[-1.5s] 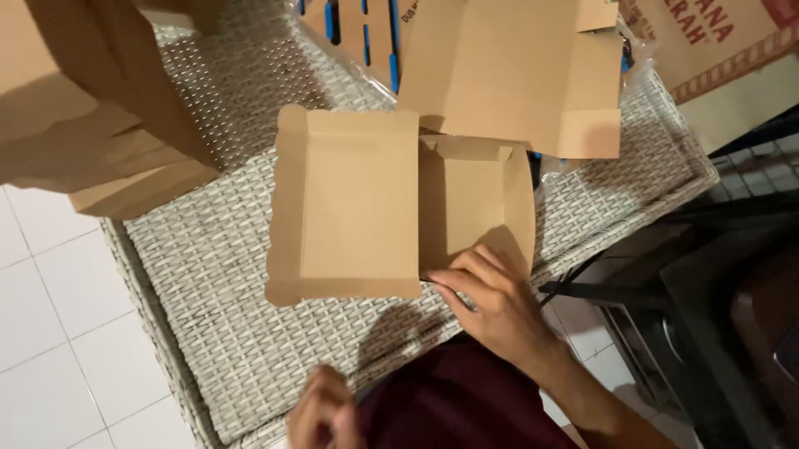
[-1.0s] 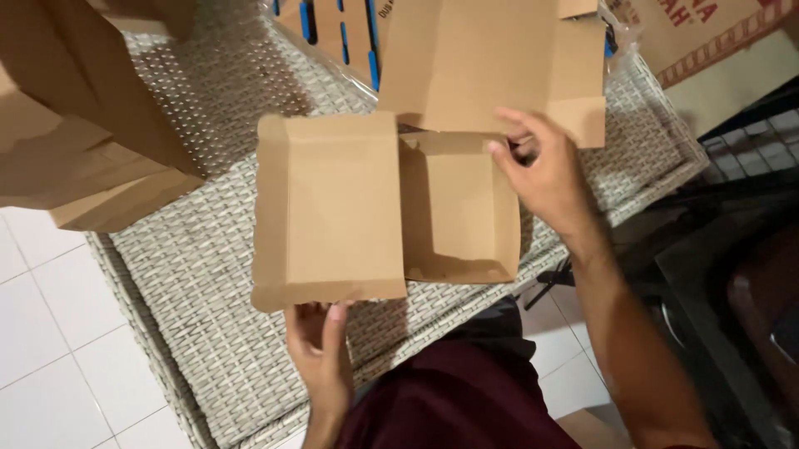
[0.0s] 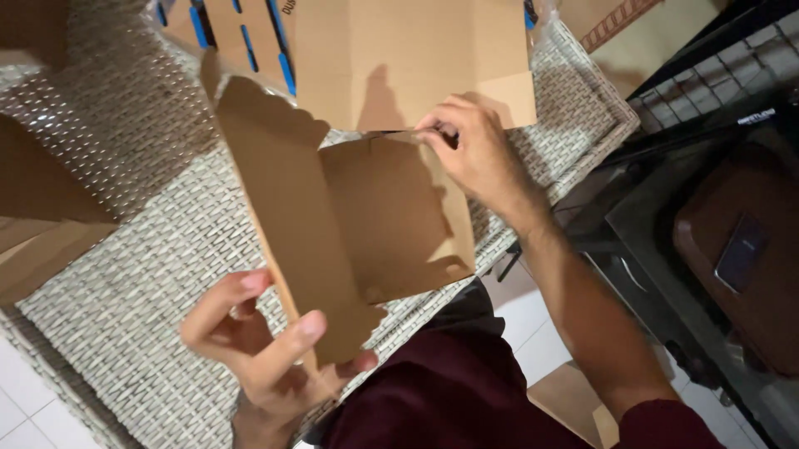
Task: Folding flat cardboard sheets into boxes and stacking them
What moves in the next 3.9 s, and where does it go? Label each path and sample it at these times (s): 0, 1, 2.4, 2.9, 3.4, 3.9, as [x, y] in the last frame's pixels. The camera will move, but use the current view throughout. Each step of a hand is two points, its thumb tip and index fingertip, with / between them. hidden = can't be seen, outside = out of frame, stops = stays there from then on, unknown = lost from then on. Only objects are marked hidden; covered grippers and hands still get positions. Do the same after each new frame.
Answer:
brown cardboard box with scalloped lid: [343, 222] [344, 221] [354, 229] [354, 216] [302, 201] [316, 212]
left hand: [369, 350]/[318, 319] [326, 336]/[300, 315] [359, 332]/[360, 290] [356, 322]/[322, 281] [203, 287]/[168, 247] [169, 252]/[162, 247]
right hand: [417, 138]/[419, 137] [432, 276]/[433, 257] [476, 182]/[475, 148] [420, 164]/[421, 134] [353, 115]/[339, 68] [361, 133]/[358, 90]

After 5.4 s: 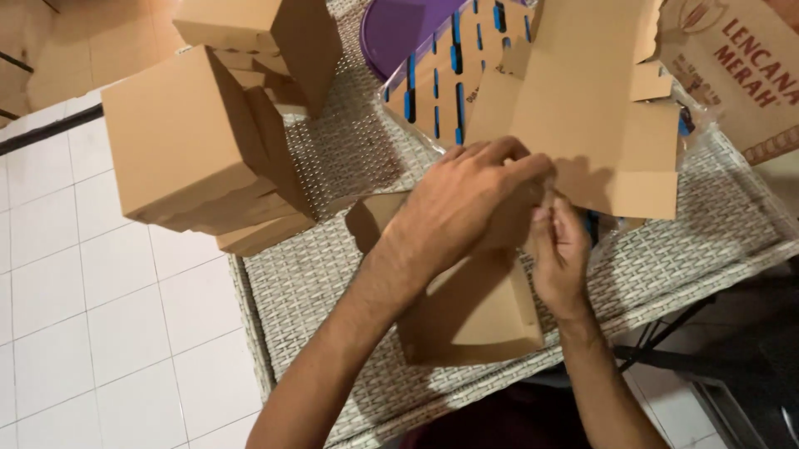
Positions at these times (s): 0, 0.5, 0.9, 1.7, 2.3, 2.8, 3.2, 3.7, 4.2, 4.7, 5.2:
left hand: [507, 230]/[548, 167] [483, 173]/[531, 179] [536, 209]/[538, 178] [384, 232]/[359, 196] [371, 219]/[361, 187] [362, 215]/[347, 199] [367, 208]/[359, 188] [357, 206]/[346, 192] [351, 207]/[351, 189] [355, 209]/[350, 204] [357, 217]/[371, 207]
right hand: [539, 210]/[526, 187] [540, 201]/[527, 176] [540, 206]/[530, 187] [550, 216]/[549, 200] [548, 218]/[541, 210] [550, 218]/[547, 202] [550, 216]/[548, 199] [546, 212]/[546, 193] [544, 212]/[547, 192] [541, 212]/[545, 192] [539, 214]/[539, 196]

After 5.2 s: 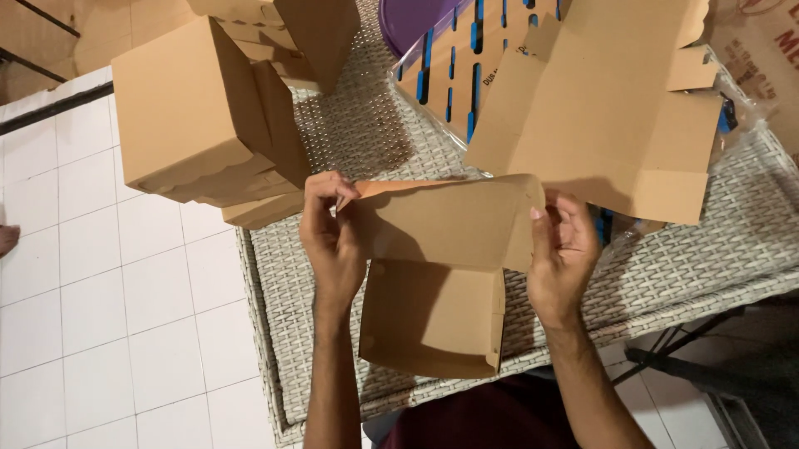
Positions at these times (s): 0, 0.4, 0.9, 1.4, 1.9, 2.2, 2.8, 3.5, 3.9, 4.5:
brown cardboard box with scalloped lid: [439, 268] [439, 272] [443, 279] [437, 300] [441, 310] [443, 305] [466, 306] [447, 306] [433, 300] [425, 299]
left hand: [348, 201]/[359, 192] [348, 205]/[353, 207] [396, 201]/[369, 207] [421, 231]/[393, 220] [465, 265]/[473, 219] [469, 253]/[466, 220] [520, 274]/[480, 245] [511, 275]/[491, 252] [486, 274]/[480, 261] [484, 272]/[459, 251]
right hand: [539, 211]/[541, 193] [544, 219]/[541, 199] [534, 213]/[523, 189] [495, 237]/[497, 223] [503, 277]/[514, 248] [526, 249]/[543, 216] [519, 254]/[537, 246] [539, 253]/[533, 249] [528, 249]/[521, 249] [516, 259]/[519, 243]

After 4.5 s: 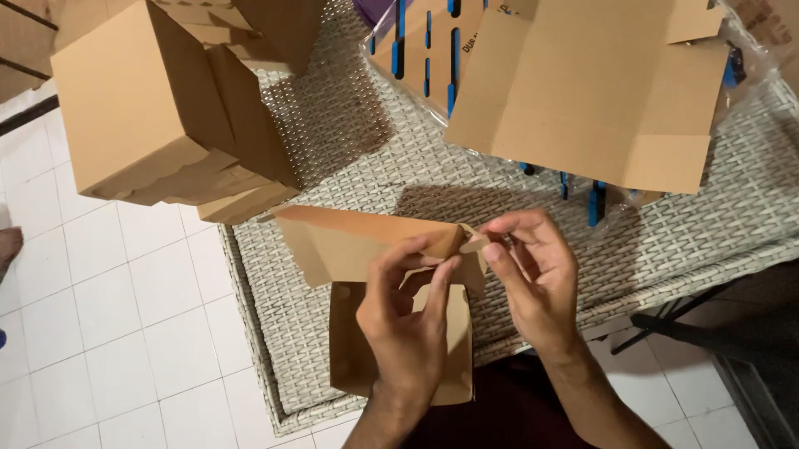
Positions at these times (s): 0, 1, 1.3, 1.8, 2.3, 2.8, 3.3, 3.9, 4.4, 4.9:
brown cardboard box with scalloped lid: [393, 297] [371, 285] [370, 284] [372, 276] [369, 280] [367, 277] [371, 271] [364, 284] [373, 290] [365, 296]
left hand: [455, 265]/[425, 245] [444, 278]/[431, 277] [442, 279]/[428, 287] [450, 277]/[441, 274] [451, 272]/[447, 271] [442, 268]/[441, 259] [443, 271]/[442, 272] [430, 273]/[424, 254] [409, 264]/[423, 230] [392, 248]/[385, 215]
right hand: [490, 248]/[494, 230] [459, 267]/[481, 244] [463, 265]/[483, 244] [463, 267]/[488, 244] [467, 258]/[485, 241] [457, 260]/[470, 246] [457, 261]/[479, 251] [462, 253]/[476, 238] [454, 241]/[472, 227] [449, 240]/[457, 221]

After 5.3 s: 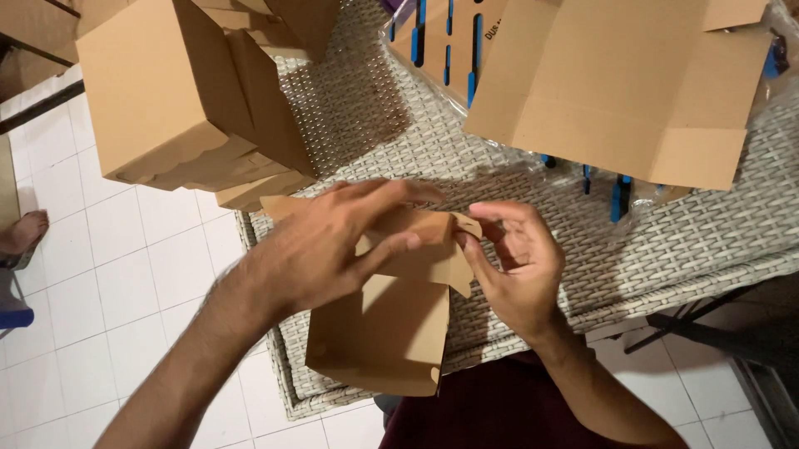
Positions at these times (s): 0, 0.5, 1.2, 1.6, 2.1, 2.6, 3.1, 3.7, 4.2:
brown cardboard box with scalloped lid: [381, 289] [381, 292] [381, 295] [376, 298] [370, 296] [370, 296] [368, 299] stops
left hand: [418, 240]/[431, 208] [434, 255]/[433, 224] [426, 251]/[430, 211] [421, 236]/[426, 203] [417, 230]/[415, 218] [415, 232]/[423, 214] [416, 236]/[427, 219] [421, 238]/[431, 229] [419, 245]/[437, 229]
right hand: [466, 238]/[476, 213] [456, 251]/[479, 222] [440, 252]/[445, 221] [434, 260]/[435, 215] [435, 250]/[435, 222] [451, 243]/[440, 220] [440, 244]/[437, 226] [438, 245]/[438, 245] [436, 252]/[435, 257]

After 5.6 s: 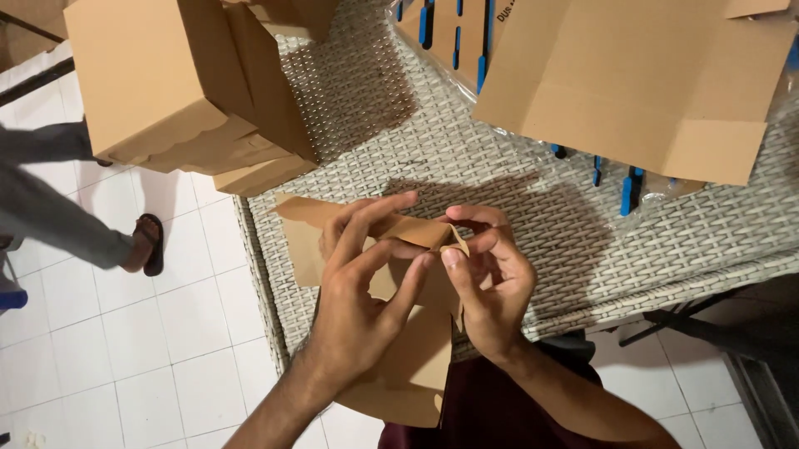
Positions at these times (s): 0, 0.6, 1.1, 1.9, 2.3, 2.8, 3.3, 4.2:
left hand: [429, 258]/[427, 258] [437, 265]/[428, 254] [430, 257]/[425, 250] [440, 261]/[425, 253] [434, 262]/[425, 249] [439, 261]/[428, 243] [439, 253]/[441, 230] [459, 236]/[445, 204]
right hand: [455, 249]/[451, 261] [450, 251]/[450, 266] [464, 251]/[455, 257] [447, 243]/[453, 256] [456, 244]/[452, 249] [452, 250]/[442, 246] [466, 241]/[460, 246] [465, 219]/[468, 226]

